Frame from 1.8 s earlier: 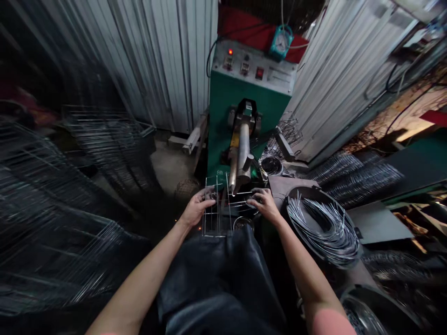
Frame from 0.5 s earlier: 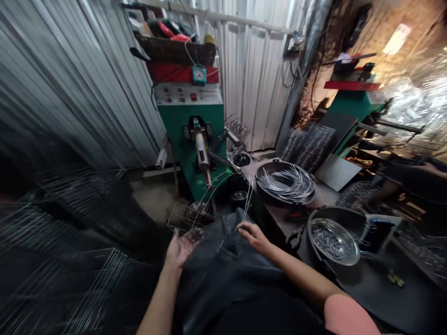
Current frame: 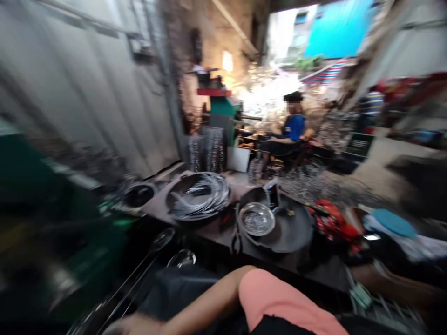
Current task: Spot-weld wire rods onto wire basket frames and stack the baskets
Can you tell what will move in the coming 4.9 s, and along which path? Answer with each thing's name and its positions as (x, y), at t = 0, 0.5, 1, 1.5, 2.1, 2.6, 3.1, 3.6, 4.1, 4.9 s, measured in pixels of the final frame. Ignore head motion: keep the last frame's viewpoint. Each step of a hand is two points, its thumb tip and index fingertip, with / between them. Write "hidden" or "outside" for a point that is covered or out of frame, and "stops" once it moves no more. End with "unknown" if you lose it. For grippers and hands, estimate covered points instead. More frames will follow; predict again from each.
wire basket with arched handle: (115, 298) (89, 315) outside (61, 312) (66, 303) (68, 308) (73, 306) (57, 304) (62, 299) (63, 300)
right hand: outside (135, 263)/(129, 255) (112, 273)/(111, 274) (85, 267)/(84, 270) (90, 260)/(91, 263) (88, 260)/(90, 264) (107, 252)/(122, 247) (92, 263)/(107, 256) (88, 259)/(104, 251) (86, 261)/(105, 254)

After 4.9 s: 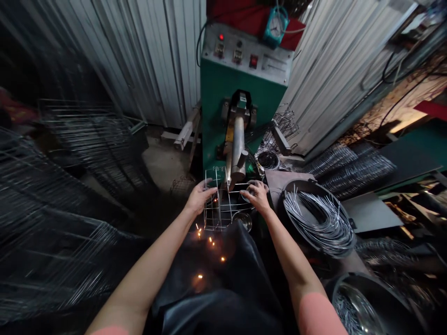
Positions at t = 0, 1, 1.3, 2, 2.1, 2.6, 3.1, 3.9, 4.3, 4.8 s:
wire basket with arched handle: (222, 199) (196, 273) (207, 270) (212, 305) (212, 305) (216, 300) (219, 301) (221, 279) stops
left hand: (218, 189)/(213, 180) (154, 257)/(162, 248) (161, 244)/(163, 231) (211, 212)/(211, 203) (211, 218)/(211, 209) (218, 211)/(221, 204) (218, 209)/(222, 206) (215, 195)/(219, 194) stops
right hand: (239, 191)/(245, 195) (285, 216)/(279, 207) (278, 240)/(273, 233) (248, 210)/(244, 206) (244, 215)/(240, 211) (245, 214)/(240, 208) (245, 213)/(237, 204) (240, 197)/(235, 192) stops

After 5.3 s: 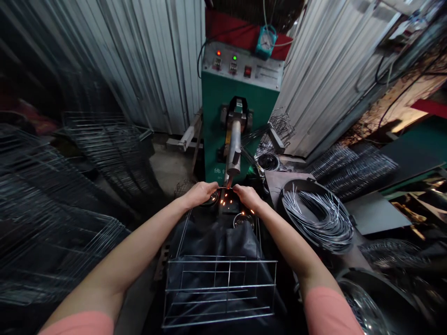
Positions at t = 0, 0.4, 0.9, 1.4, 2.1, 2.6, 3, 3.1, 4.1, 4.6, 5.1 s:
wire basket with arched handle: (221, 270) (220, 270) (222, 266) (219, 262) (221, 255) (218, 258) (213, 259) (193, 274) (196, 262) (202, 242) (198, 242)
left hand: (216, 191)/(217, 193) (216, 190)/(216, 193) (216, 190)/(218, 191) (216, 191)/(218, 193) (161, 294)/(176, 297) (170, 299)/(178, 282) (158, 302)/(157, 297) (128, 315)/(124, 312) (189, 272)/(185, 275) (195, 251)/(184, 250) (193, 249)/(181, 251)
right hand: (234, 192)/(232, 192) (235, 191)/(235, 193) (238, 190)/(243, 197) (238, 191)/(243, 197) (245, 194)/(247, 203) (244, 195)/(246, 202) (242, 195)/(245, 204) (237, 199)/(238, 209) (341, 311)/(343, 321) unknown

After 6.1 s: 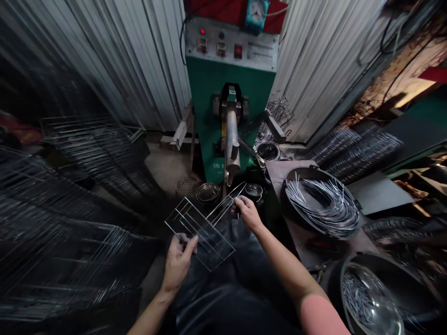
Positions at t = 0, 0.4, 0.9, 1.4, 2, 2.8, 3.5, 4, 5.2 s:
wire basket with arched handle: (203, 231) (204, 224) (200, 239) (205, 233) (205, 228) (204, 217) (206, 215) (202, 215) (209, 261)
short wire rod: (235, 203) (235, 198) (227, 210) (232, 206) (233, 199) (233, 190) (233, 189) hidden hidden
left hand: (196, 236)/(188, 240) (198, 229)/(191, 233) (219, 226)/(212, 214) (228, 213)/(226, 214) (229, 206)/(224, 204) (229, 195)/(224, 193) (228, 193)/(225, 191) (227, 190)/(219, 190) (181, 220)/(184, 210)
right hand: (235, 198)/(234, 205) (234, 193)/(234, 200) (226, 204)/(230, 214) (232, 201)/(233, 210) (234, 196)/(235, 203) (234, 187)/(234, 194) (235, 185)/(234, 191) (243, 213)/(240, 219) (277, 241)/(267, 230)

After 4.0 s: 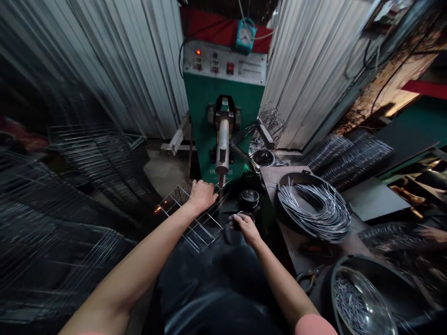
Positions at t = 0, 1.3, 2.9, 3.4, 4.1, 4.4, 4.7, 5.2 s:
wire basket with arched handle: (193, 216) (194, 257) (188, 272) (177, 275) (188, 276) (193, 259) (195, 243) (196, 217)
short wire rod: hidden hidden hidden (205, 249) (219, 230) (225, 218) (224, 207) (223, 192)
left hand: (218, 192)/(211, 192) (168, 215)/(173, 208) (196, 246)/(199, 246) (190, 261)/(196, 257) (213, 242)/(208, 235) (220, 229)/(215, 225) (220, 216)/(214, 214) (218, 199)/(215, 198)
right hand: (233, 214)/(230, 221) (263, 241)/(255, 231) unknown

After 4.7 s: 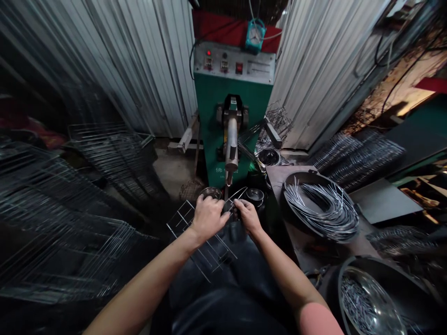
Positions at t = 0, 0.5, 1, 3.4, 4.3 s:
wire basket with arched handle: (205, 236) (205, 212) (206, 210) hidden hidden
short wire rod: (233, 203) (231, 189) (229, 192) hidden hidden
wire basket frame: (73, 259) (73, 259) (73, 259) (73, 259) (42, 258)
left hand: (229, 211)/(223, 210) (226, 196)/(223, 195) (226, 192)/(222, 191) unknown
right hand: (234, 200)/(233, 207) (233, 187)/(234, 194) (233, 195)/(230, 200) unknown

